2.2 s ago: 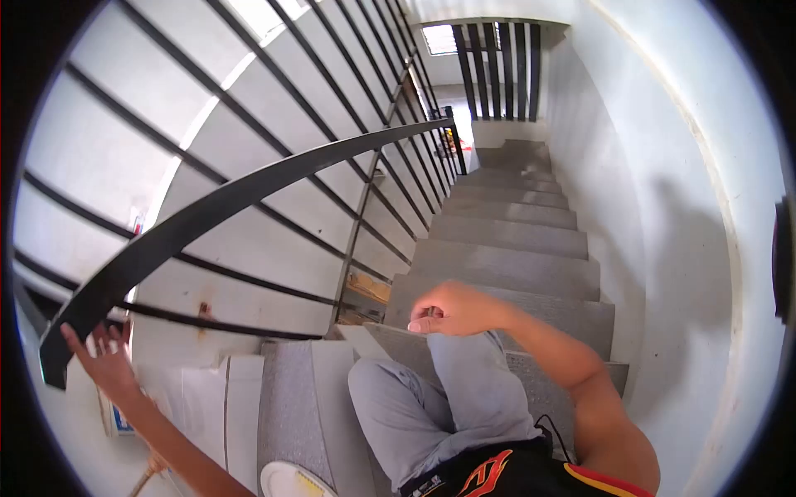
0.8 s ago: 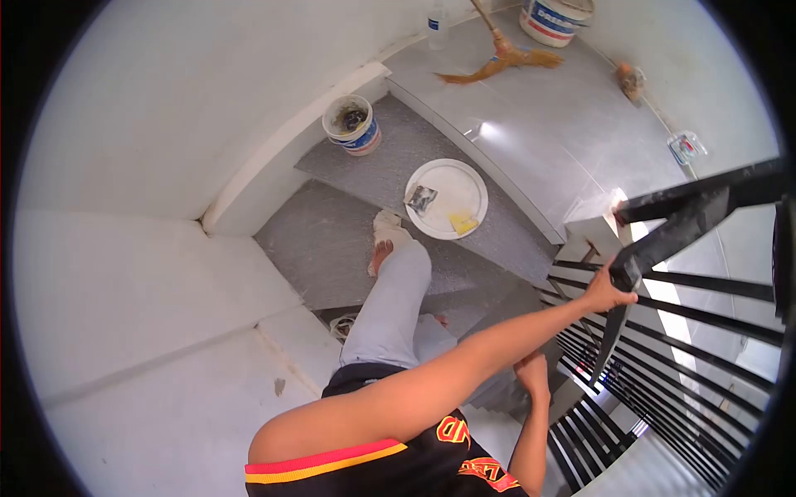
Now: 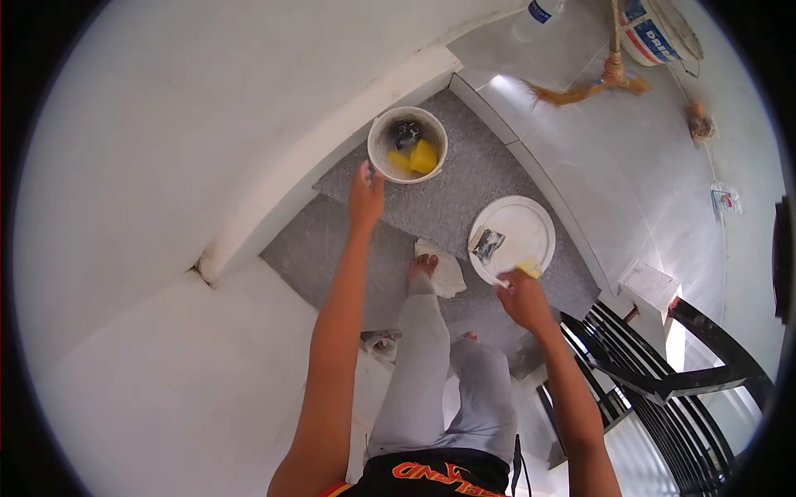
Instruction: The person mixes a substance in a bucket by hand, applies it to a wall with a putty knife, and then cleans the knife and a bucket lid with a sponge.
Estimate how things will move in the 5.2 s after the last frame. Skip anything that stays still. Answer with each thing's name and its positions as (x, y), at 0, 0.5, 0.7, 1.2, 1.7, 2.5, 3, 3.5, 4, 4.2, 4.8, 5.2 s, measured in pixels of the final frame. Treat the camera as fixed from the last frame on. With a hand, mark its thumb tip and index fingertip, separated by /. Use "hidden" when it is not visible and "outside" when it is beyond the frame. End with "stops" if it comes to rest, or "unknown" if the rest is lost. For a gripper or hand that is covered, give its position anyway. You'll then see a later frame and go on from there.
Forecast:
dark metal putty knife: (404, 133) (404, 133) (404, 133) (402, 134) hidden hidden hidden (396, 143) (401, 149) (407, 154) (397, 156) (401, 159)
left hand: (380, 170)/(365, 160) (376, 154)/(368, 135) stops
right hand: (500, 286)/(502, 278) (460, 227)/(461, 223) (456, 221)/(459, 219) (402, 143)/(413, 137) (396, 142)/(394, 135) (399, 149)/(395, 139) (404, 140)/(406, 132) (400, 143)/(407, 134) (405, 147)/(398, 128) (411, 150)/(405, 134) (401, 150)/(408, 141) (402, 170)/(409, 159)

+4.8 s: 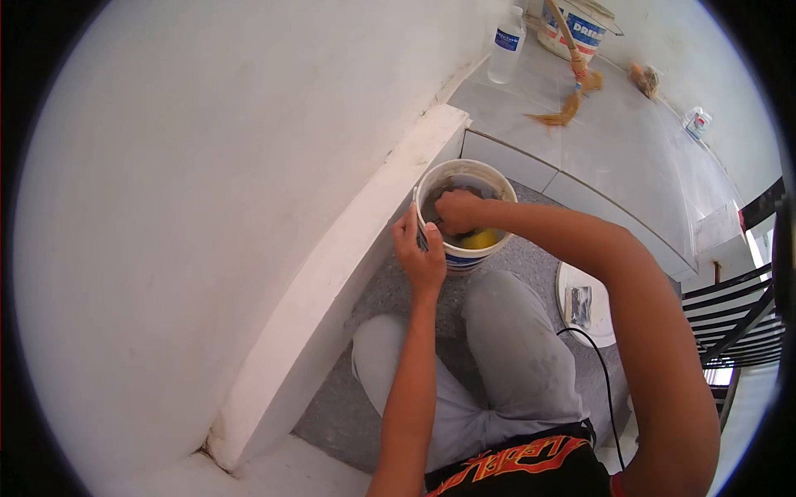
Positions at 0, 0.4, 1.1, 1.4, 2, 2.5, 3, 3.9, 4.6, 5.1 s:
dark metal putty knife: (450, 232) (458, 233) (474, 234) (481, 234) stops
left hand: (430, 223)/(412, 201) (431, 223)/(412, 201) (431, 223)/(413, 202) (431, 223)/(415, 200) (430, 223)/(411, 203) (433, 222)/(414, 201) (431, 223)/(413, 202) (430, 221)/(412, 201) (420, 226)/(403, 208) (418, 229)/(397, 206)
right hand: (451, 224)/(453, 214) (458, 252)/(457, 243) (449, 242)/(451, 234) (456, 248)/(463, 241) (454, 238)/(446, 234) (449, 224)/(448, 223) (467, 243)/(464, 230) (461, 238)/(460, 215) (457, 227)/(443, 220) (464, 229)/(454, 220)

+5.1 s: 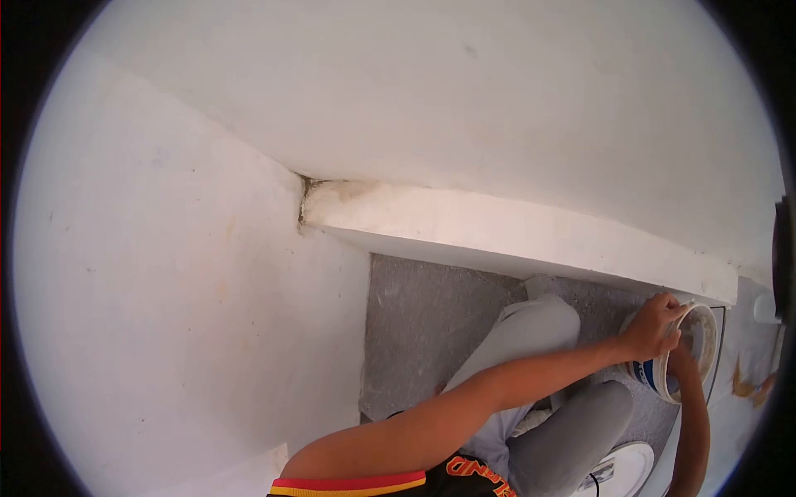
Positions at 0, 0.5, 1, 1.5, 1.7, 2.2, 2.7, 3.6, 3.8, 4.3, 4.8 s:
left hand: (673, 333)/(685, 303) (674, 334)/(684, 303) (672, 332)/(681, 302) (675, 327)/(678, 315) (679, 338)/(688, 313) stops
right hand: (657, 356)/(660, 342) (664, 355)/(666, 345) (664, 355)/(665, 341) (661, 339)/(663, 322) (666, 356)/(673, 348) (653, 351)/(651, 344) (649, 361)/(650, 356) (642, 354)/(646, 352) (644, 358)/(646, 356) (649, 347)/(656, 351) (654, 363)/(656, 350)

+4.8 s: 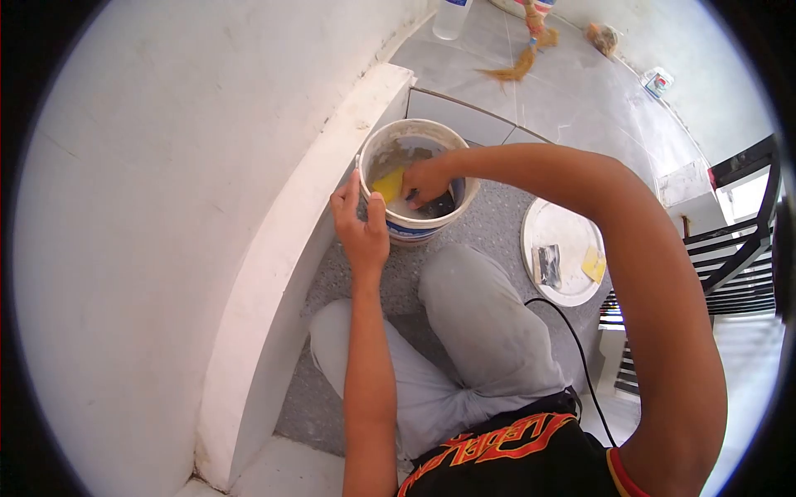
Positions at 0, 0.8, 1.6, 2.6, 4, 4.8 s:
dark metal putty knife: (438, 203) (402, 191) (430, 180) (443, 189) (489, 164) (368, 103)
right hand: (414, 209)/(406, 198) (403, 196)/(391, 191) (399, 165)/(397, 156) (422, 153)/(427, 157) (503, 163)/(497, 146) (371, 107)/(370, 93)

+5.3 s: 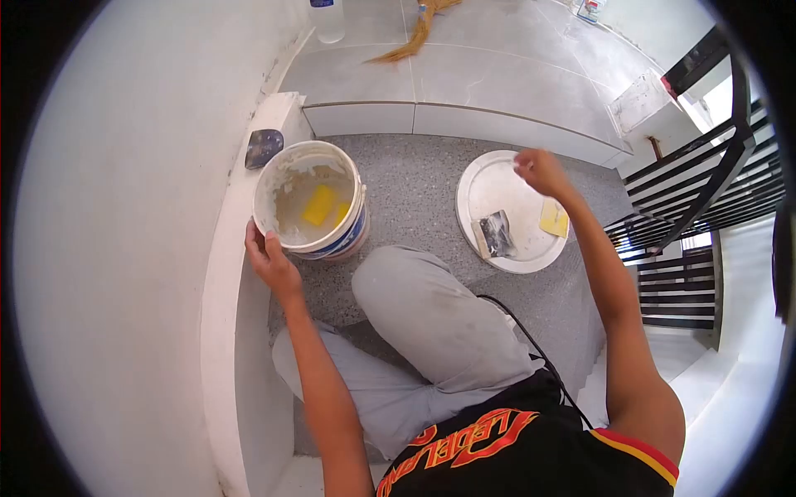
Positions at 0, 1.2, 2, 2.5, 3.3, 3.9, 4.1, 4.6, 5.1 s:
yellow plastic scraper: (553, 219) hidden hidden hidden (323, 208) (296, 206) (283, 198) (279, 191) (272, 179)
yellow sponge: (320, 204) hidden hidden (323, 213) (303, 184) (313, 171) (319, 165) (298, 170) (288, 202)
left hand: (255, 234)/(238, 222) (271, 231)/(255, 218) (270, 230)/(251, 216) (271, 230)/(250, 216) (279, 216)/(283, 190) (262, 210)/(264, 200) (256, 211)/(252, 205) (271, 196)/(272, 191) (269, 191)/(268, 198)
right hand: (515, 167)/(514, 162) (330, 221)/(317, 217) (331, 225)/(330, 207) (325, 230)/(315, 215) (297, 222)/(303, 204) (295, 186)/(298, 181) (301, 163)/(307, 165) (298, 179)/(305, 147) (294, 202)/(288, 194)

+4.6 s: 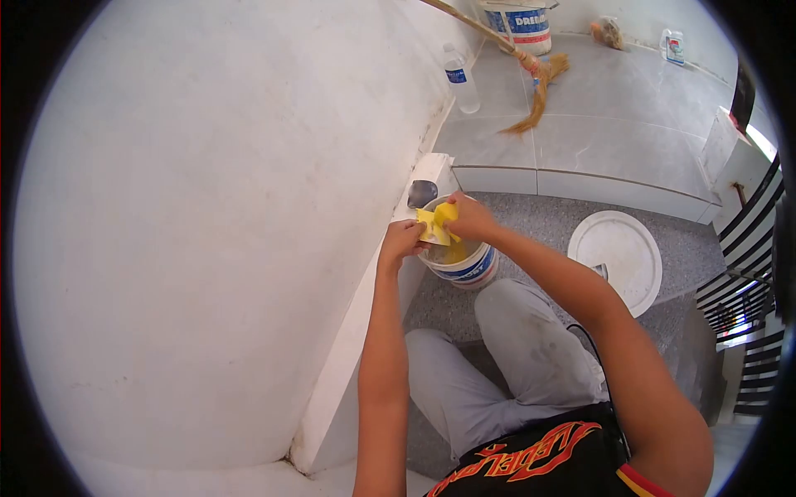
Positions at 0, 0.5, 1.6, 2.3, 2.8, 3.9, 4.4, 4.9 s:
yellow plastic scraper: (430, 229) (426, 218) (433, 227) (429, 227) (421, 223) (419, 222) (414, 226) (408, 236)
yellow sponge: (446, 215) (437, 236) (449, 221) (441, 238) (451, 215) (429, 218) (430, 228) (428, 232)
left hand: (426, 228)/(427, 225) (424, 226)/(422, 230) (427, 225)/(425, 227) (422, 226)/(424, 228) (409, 230)/(410, 227) (419, 231)/(415, 230) (408, 224)/(403, 227) (401, 236)/(397, 238)
right hand: (446, 220)/(452, 199) (441, 235)/(438, 230) (452, 227)/(453, 218) (444, 237)/(443, 228) (449, 210)/(451, 200) (425, 227)/(422, 213) (439, 225)/(434, 218) (438, 240)/(436, 234)

